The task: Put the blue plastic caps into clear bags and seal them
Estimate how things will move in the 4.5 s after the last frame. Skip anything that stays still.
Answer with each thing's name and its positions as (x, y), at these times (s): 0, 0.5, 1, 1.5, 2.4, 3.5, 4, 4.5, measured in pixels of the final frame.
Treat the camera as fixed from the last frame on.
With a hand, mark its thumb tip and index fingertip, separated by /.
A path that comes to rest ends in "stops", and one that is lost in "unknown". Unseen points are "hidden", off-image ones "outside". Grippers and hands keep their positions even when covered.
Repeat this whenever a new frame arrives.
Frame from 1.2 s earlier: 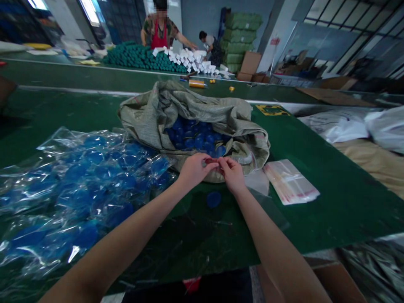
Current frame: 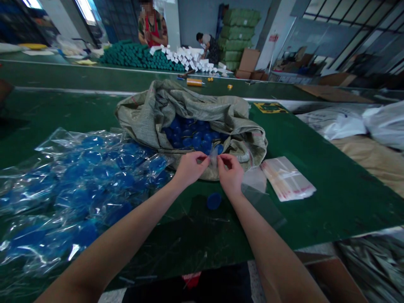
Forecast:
clear plastic bag: (213, 157) (206, 160) (189, 147) (189, 144) (190, 137) (191, 134) (201, 158) (194, 151)
left hand: (209, 159)/(209, 160) (206, 163)/(205, 159) (186, 148)/(185, 146) (187, 148)/(186, 144) (181, 142)/(179, 148) (183, 141)/(179, 151) (196, 156)/(191, 157) (204, 162)/(199, 162)
right hand: (219, 159)/(219, 157) (210, 162)/(204, 160) (191, 145)/(189, 147) (193, 144)/(190, 148) (196, 142)/(200, 149) (201, 144)/(203, 151) (201, 160)/(206, 167) (222, 217)/(211, 204)

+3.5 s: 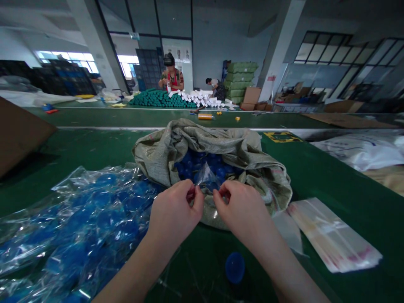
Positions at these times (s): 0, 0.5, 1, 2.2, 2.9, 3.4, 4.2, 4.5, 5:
clear plastic bag: (206, 180) (216, 204) (208, 194) (215, 197) (216, 196) (217, 197) (207, 192) (209, 195) (209, 210)
blue plastic cap: (235, 268) (235, 268) (240, 282) (232, 212) (231, 208) (227, 193) (208, 192) (208, 199) (210, 217)
left hand: (198, 190)/(193, 202) (210, 203)/(205, 203) (219, 209)/(213, 207) (226, 206)/(217, 209) (228, 205)/(219, 211) (217, 196)/(213, 204) (196, 183)/(196, 189) (202, 188)/(200, 192) (214, 198)/(211, 194)
right hand: (217, 192)/(220, 200) (217, 208)/(222, 216) outside/(233, 281) (230, 220)/(237, 211) (229, 216)/(234, 207) (222, 202)/(225, 194) (220, 180)/(213, 172) (220, 181)/(211, 170) (217, 194)/(205, 186)

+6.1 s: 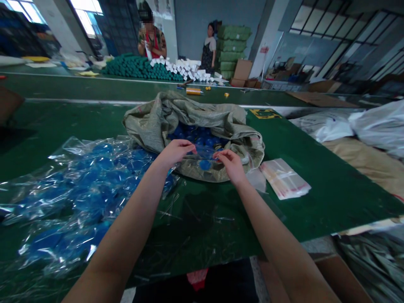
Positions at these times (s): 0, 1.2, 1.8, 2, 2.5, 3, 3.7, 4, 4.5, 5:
clear plastic bag: (205, 161) (211, 165) (211, 166) (211, 166) (210, 164) (210, 160) (212, 165) (211, 165) (210, 168) (209, 163)
blue plastic cap: (205, 165) (210, 169) (211, 170) (210, 170) (210, 169) (211, 168) (213, 173) (212, 172) (211, 171) (210, 169)
left hand: (195, 147)/(195, 152) (213, 158)/(215, 159) (212, 159)/(214, 160) (212, 158)/(214, 158) (197, 139)/(197, 142) (201, 147)/(197, 147) (206, 156)/(204, 158) (206, 160)/(204, 155) (203, 161)/(202, 157) (202, 162)/(201, 161)
right hand: (217, 155)/(217, 158) (217, 161)/(213, 160) (217, 161)/(213, 161) (217, 161)/(213, 160) (222, 157)/(220, 158) (224, 154)/(222, 155) (221, 157)/(222, 155) (218, 162)/(219, 161) (219, 164)/(220, 164) (218, 168)/(219, 163)

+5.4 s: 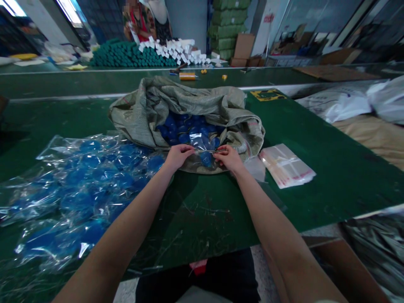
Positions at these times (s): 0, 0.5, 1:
left hand: (194, 151)/(194, 149) (199, 158)/(200, 159) (200, 158)/(198, 162)

